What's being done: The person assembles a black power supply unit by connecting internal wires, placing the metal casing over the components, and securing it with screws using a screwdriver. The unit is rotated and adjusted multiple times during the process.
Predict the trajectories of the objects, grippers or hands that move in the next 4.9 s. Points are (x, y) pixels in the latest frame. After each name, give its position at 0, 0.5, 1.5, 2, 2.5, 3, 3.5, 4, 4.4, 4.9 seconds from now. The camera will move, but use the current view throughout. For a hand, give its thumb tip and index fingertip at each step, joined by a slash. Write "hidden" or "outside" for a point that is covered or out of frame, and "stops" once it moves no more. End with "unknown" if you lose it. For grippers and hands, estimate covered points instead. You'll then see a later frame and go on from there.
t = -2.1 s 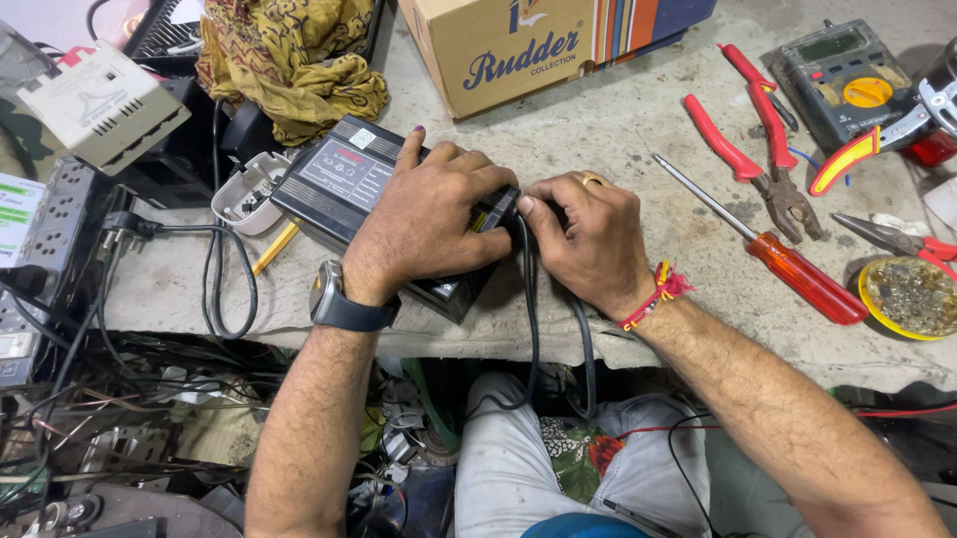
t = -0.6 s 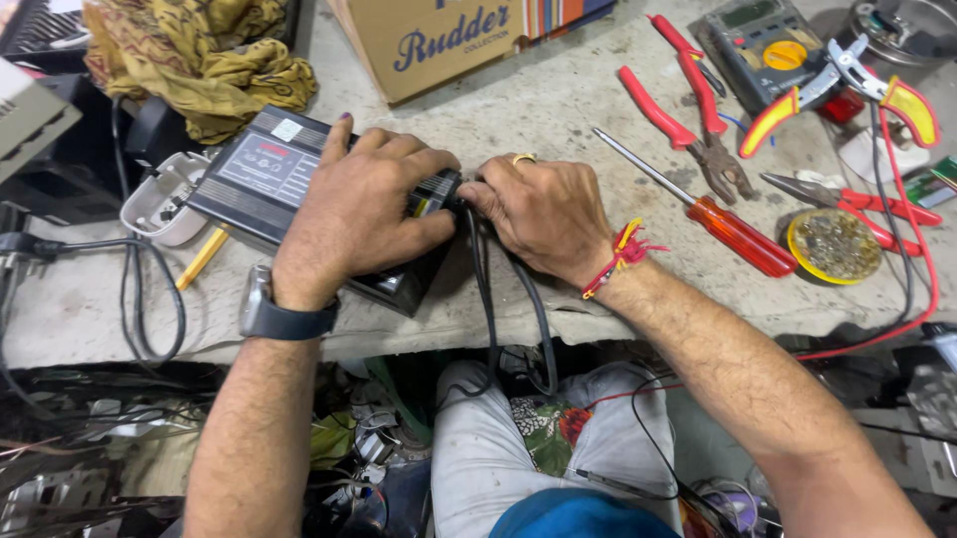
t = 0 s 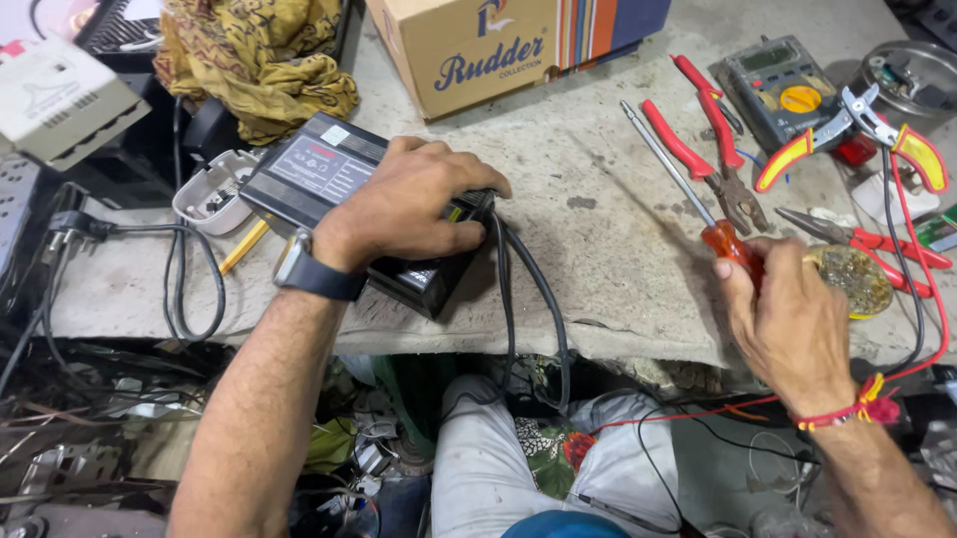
black power supply unit: (366, 209) (364, 210) (370, 213) (362, 208) (385, 198) (384, 205) (382, 200) (370, 210) (360, 203) (361, 202)
red-handled screwdriver: (715, 227) (627, 285) (640, 279) (665, 251) (697, 260) (695, 258) (689, 257) (669, 262) (666, 252) (656, 251)
left hand: (473, 234)/(503, 190) (478, 239)/(506, 196) (481, 245)/(505, 196) (493, 228)/(505, 175) (558, 211)/(552, 212) (550, 212)/(546, 209) (568, 212)/(564, 208) (545, 205)/(549, 197) (543, 202)/(541, 198) (535, 204)/(535, 204)
right hand: (710, 264)/(752, 249) (649, 319)/(667, 285) (670, 299)/(677, 286) (702, 280)/(708, 277) (685, 303)/(707, 282) (668, 302)/(689, 284) (659, 302)/(680, 281) (662, 315)/(697, 283) (694, 300)/(732, 267) (685, 293)/(724, 257)

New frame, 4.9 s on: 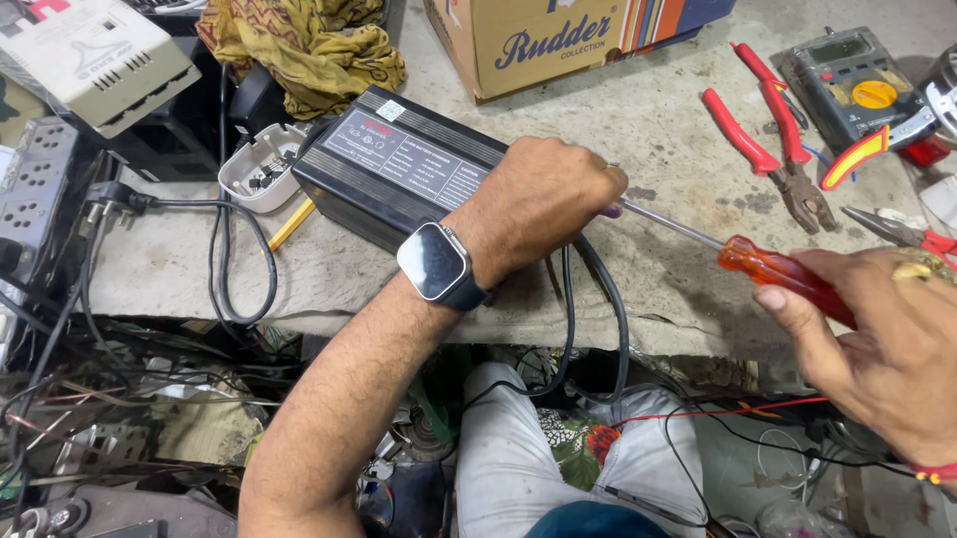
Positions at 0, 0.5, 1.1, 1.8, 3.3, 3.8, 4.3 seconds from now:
black power supply unit: (416, 182) (411, 181) (410, 186) (432, 192) (433, 195) (435, 178) (430, 192)
red-handled screwdriver: (727, 248) (697, 260) (700, 264) (752, 194) (744, 186) stops
left hand: (598, 193)/(597, 193) (596, 162)/(576, 160) (531, 158)/(509, 175) (533, 150)/(520, 146) (536, 148)/(513, 141) (540, 145)/(521, 131) (530, 147)/(507, 132)
right hand: (766, 293)/(804, 257) (731, 286)/(737, 291) (735, 267)/(726, 296) (634, 174)/(635, 162) (510, 286)/(525, 285) stops

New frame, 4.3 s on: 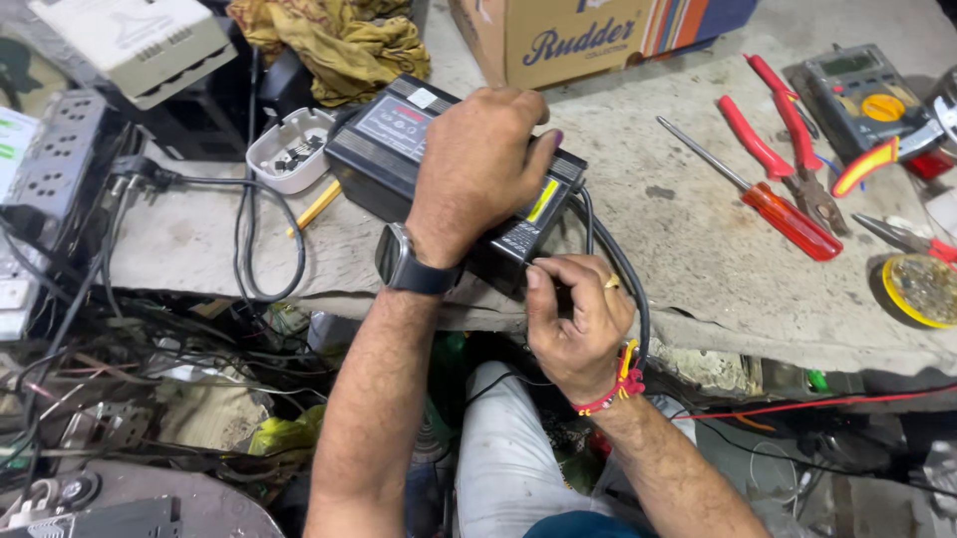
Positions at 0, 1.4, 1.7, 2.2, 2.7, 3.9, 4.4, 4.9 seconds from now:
red-handled screwdriver: (751, 191) (751, 191) (751, 191) (751, 191) (752, 200) (711, 342) (726, 341) (740, 329)
left hand: (554, 138)/(533, 123) (555, 136)/(531, 121) (554, 135)/(530, 123) (557, 135)/(532, 122) (560, 229)/(526, 181) (581, 212)/(537, 177) stops
right hand: (532, 268)/(545, 265) (525, 253)/(541, 286) (523, 262)/(533, 264) (596, 279)/(594, 272) (756, 224)/(802, 228) (728, 373)/(751, 346) (799, 386)/(751, 369) (804, 344)/(751, 356)

